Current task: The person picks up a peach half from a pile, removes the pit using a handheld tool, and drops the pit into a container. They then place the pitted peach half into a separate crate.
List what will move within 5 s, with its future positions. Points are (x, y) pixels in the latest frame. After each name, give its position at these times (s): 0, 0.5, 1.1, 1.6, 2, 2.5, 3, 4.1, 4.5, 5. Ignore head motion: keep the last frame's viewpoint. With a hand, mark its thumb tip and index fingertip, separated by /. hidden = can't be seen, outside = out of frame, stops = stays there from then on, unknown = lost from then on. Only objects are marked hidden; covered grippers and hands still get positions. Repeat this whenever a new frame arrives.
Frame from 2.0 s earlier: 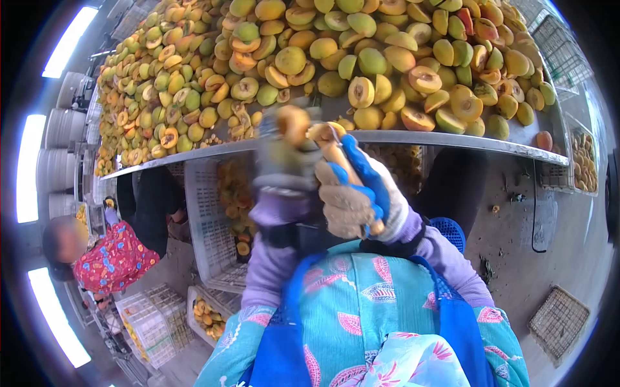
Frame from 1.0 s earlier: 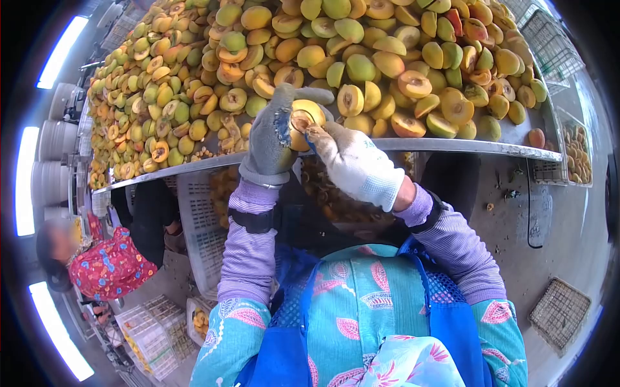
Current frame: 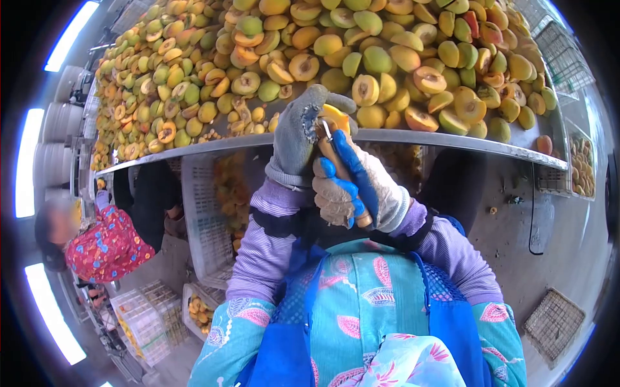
wooden-handled pitting tool: (339, 166) (348, 199) (322, 126) (331, 156) (319, 180) (291, 193) (331, 175) (322, 131) (326, 142) (333, 162)
orange-yellow peach half: (303, 67) (303, 67) (313, 109) (331, 116) (313, 136) (262, 153) (231, 166) hidden hidden hidden
yellow peach half: (279, 73) (279, 73) (279, 73) (279, 73) (279, 73) (279, 73) (279, 73) (322, 111) (330, 116) (325, 116)
left hand: (317, 90)/(345, 110) (239, 95)/(231, 108) (307, 98)/(312, 95) (321, 85)/(338, 99) (280, 106)/(310, 108) (232, 133)/(265, 132) (231, 145)/(242, 145) (305, 90)/(318, 89) (317, 91)/(335, 100) (307, 92)/(333, 100)
right hand: (342, 131)/(329, 175) (339, 173)/(341, 204) (321, 128)/(326, 137) (329, 130)/(313, 163) (317, 147)/(310, 190) (280, 166)/(291, 196) (329, 162)/(337, 201) (328, 135)/(323, 133) (325, 138)/(321, 153) (336, 126)/(324, 163)

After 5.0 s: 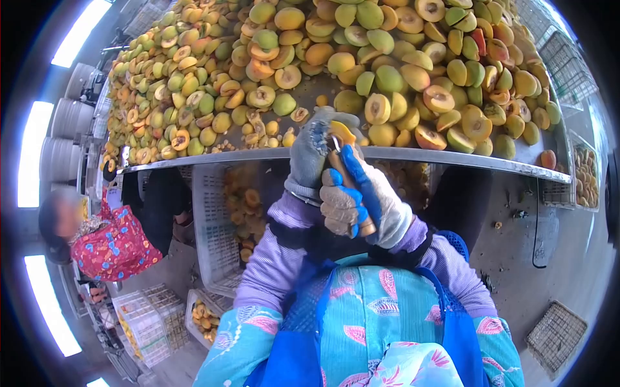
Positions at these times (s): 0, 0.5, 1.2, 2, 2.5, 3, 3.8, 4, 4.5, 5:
wooden-handled pitting tool: (348, 181) (323, 181) (350, 176) (324, 157) (328, 155) (339, 167) (331, 207) (315, 217) (346, 202) (351, 153)
yellow peach half: (340, 134) (311, 135) hidden hidden hidden hidden hidden hidden hidden hidden
yellow-green peach half: (260, 97) (260, 97) (261, 103) (321, 130) (327, 132) (340, 132) (312, 164) (296, 175) (244, 180) hidden
small green peach half: (284, 104) (284, 104) (284, 104) (284, 104) (284, 104) (284, 104) (284, 104) (284, 104) (284, 104) (311, 107)
left hand: (323, 111)/(348, 120) (300, 115)/(326, 130) (263, 96)/(252, 92) (302, 111)/(323, 111) (302, 114)/(325, 112) (325, 111)/(341, 112) (288, 133)/(320, 142) (274, 142)/(310, 160) (237, 161)/(247, 159) (321, 110)/(322, 100)
right hand: (351, 146)/(340, 182) (321, 145)/(317, 183) (348, 166)/(342, 177) (330, 152)/(329, 155) (333, 156)/(327, 157) (340, 161)/(330, 164) (327, 171)/(336, 208) (309, 188)/(327, 224) (348, 174)/(353, 212) (359, 142)/(359, 152)

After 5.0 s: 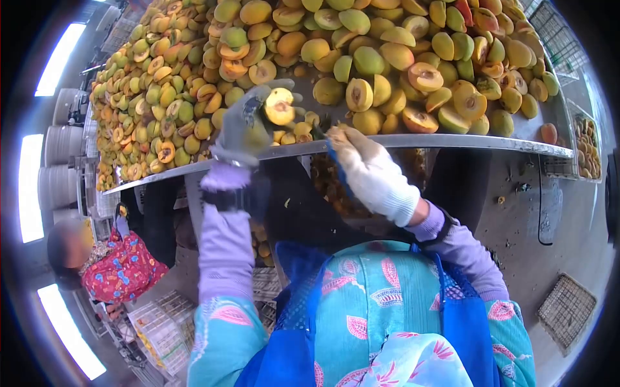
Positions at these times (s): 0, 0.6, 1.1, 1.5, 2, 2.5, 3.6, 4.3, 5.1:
wooden-handled pitting tool: (331, 150) (324, 157) (332, 188) (332, 198) (366, 196) (376, 177) (350, 184) (371, 196) (346, 147)
small green peach half: (280, 106) (322, 134) (333, 140) (313, 147) (240, 209) hidden hidden hidden hidden
olive-yellow peach half: (328, 91) (328, 91) (328, 91) (328, 91) (328, 91) (299, 106) (342, 133) hidden hidden
yellow peach half: (359, 95) (359, 95) (359, 95) (359, 95) (359, 95) (359, 95) (359, 95) (359, 95) (343, 129)
left hand: (295, 106)/(296, 94) (312, 105)/(331, 113) (328, 112)/(346, 125) (297, 114)/(326, 126) (247, 161)/(243, 155) (304, 110)/(309, 92) (331, 105)/(352, 120) (303, 116)/(287, 95) (330, 101)/(353, 114)
right hand: (337, 138)/(340, 147) (326, 153)/(324, 162) (335, 145)/(324, 186) (332, 157)/(330, 199) (362, 161)/(355, 201) (372, 142)/(359, 172) (358, 142)/(341, 176) (374, 158)/(365, 191) (353, 146)/(347, 151)

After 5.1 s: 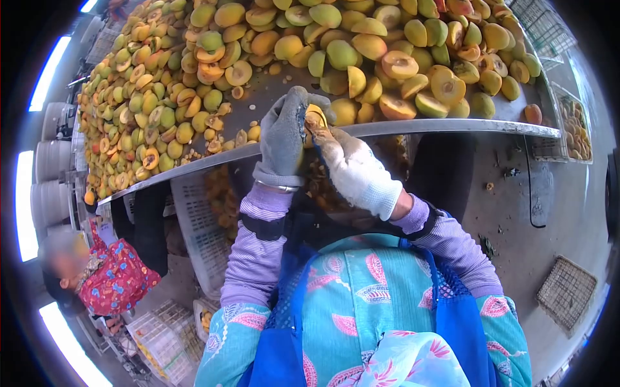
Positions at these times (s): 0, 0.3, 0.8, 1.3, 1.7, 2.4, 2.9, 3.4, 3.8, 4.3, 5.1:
wooden-handled pitting tool: (319, 137) (318, 155) (321, 175) (356, 182) (339, 139) (348, 117) (324, 138) (322, 175) (323, 181) (335, 197) (327, 139)
yellow peach half: (356, 80) (356, 80) (356, 80) (356, 80) (315, 90) (324, 116) (318, 119) (325, 119) (297, 131) hidden hidden
golden peach half: (344, 111) (344, 111) (344, 111) (344, 111) (344, 111) (344, 111) (344, 111) (344, 111) (344, 111) (344, 111) (316, 116)
left hand: (300, 93)/(324, 104) (298, 92)/(321, 103) (298, 97)/(323, 106) (309, 98)/(326, 83) (306, 92)/(314, 79) (309, 104)/(327, 101) (297, 98)/(322, 97) (307, 92)/(328, 103) (278, 105)/(315, 114) (221, 160)/(216, 160) (301, 91)/(326, 93)
right hand: (324, 136)/(321, 142) (316, 149)/(312, 148) (320, 134)/(309, 172) (354, 147)/(350, 182) (342, 132)/(340, 134) (326, 128)/(343, 119) (330, 136)/(326, 146) (322, 135)/(313, 172) (324, 135)/(321, 178) (331, 157)/(327, 197) (329, 134)/(325, 143)

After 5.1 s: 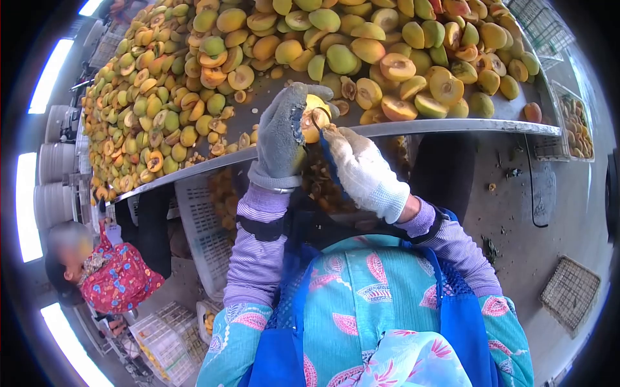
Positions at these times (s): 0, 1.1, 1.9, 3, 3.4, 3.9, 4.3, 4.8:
wooden-handled pitting tool: (325, 140) (311, 201) (351, 153) (311, 152) (315, 168) (317, 200) (304, 194) (339, 196)
golden peach half: (314, 118) (228, 167) hidden hidden hidden hidden hidden hidden
yellow-green peach half: hidden hidden (291, 92) (308, 130) (316, 131) (302, 155) (286, 145) hidden
left hand: (299, 94)/(324, 95) (227, 156)/(225, 150) (296, 103)/(291, 83) (286, 105)/(314, 116) (301, 112)/(323, 118) (303, 130)/(317, 143) (287, 131)/(297, 133) (222, 157)/(221, 157)
right hand: (327, 135)/(324, 144) (309, 158)/(311, 206) (353, 117)/(343, 147) (308, 153)/(306, 156) (313, 148)/(306, 166) (304, 157)/(305, 199) (296, 155)/(299, 198) (329, 163)/(329, 202)

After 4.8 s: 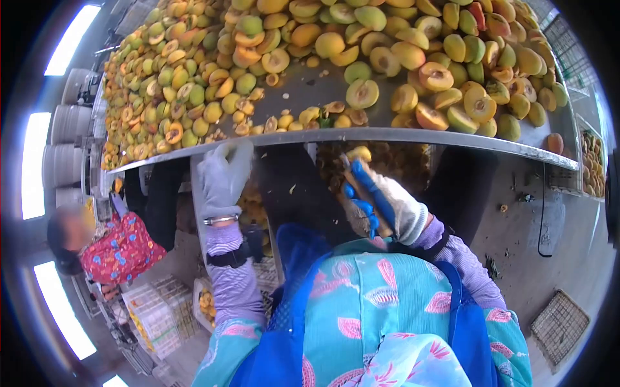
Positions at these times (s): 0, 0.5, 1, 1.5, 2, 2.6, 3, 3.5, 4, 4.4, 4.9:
wooden-handled pitting tool: (366, 195) (365, 135) (352, 137) (346, 174) (360, 195) (341, 111) (333, 122) (348, 174) (336, 193) (377, 175) (368, 114)
pale green peach half: (362, 93) (346, 95) (353, 116) (354, 121) (241, 169) hidden hidden hidden hidden hidden hidden
orange-yellow peach half: (329, 45) (329, 45) (329, 45) (329, 45) (329, 45) (323, 83) (333, 100) (349, 120) (283, 138) hidden hidden
green peach half: (357, 73) (357, 73) (357, 73) (357, 73) (357, 73) (357, 73) (357, 73) (357, 73) (357, 73) (366, 70) (348, 96)
left hand: (249, 138)/(247, 138) (356, 93)/(353, 83) (338, 95)/(343, 95) (354, 91)/(367, 111) (242, 136)/(245, 133) (327, 76)/(327, 62) (319, 83)/(328, 81) (340, 88)/(346, 92) (265, 123)/(286, 120) (369, 78)/(354, 66) (346, 97)/(357, 84)
right hand: (361, 161)/(355, 200) (376, 125)/(371, 133) (354, 138)/(347, 146) (350, 132)/(335, 167) (346, 162)/(350, 199) (344, 114)/(347, 124) (339, 117)/(333, 137) (345, 126)/(332, 167) (339, 153)/(334, 198) (375, 140)/(366, 177) (368, 111)/(364, 124)

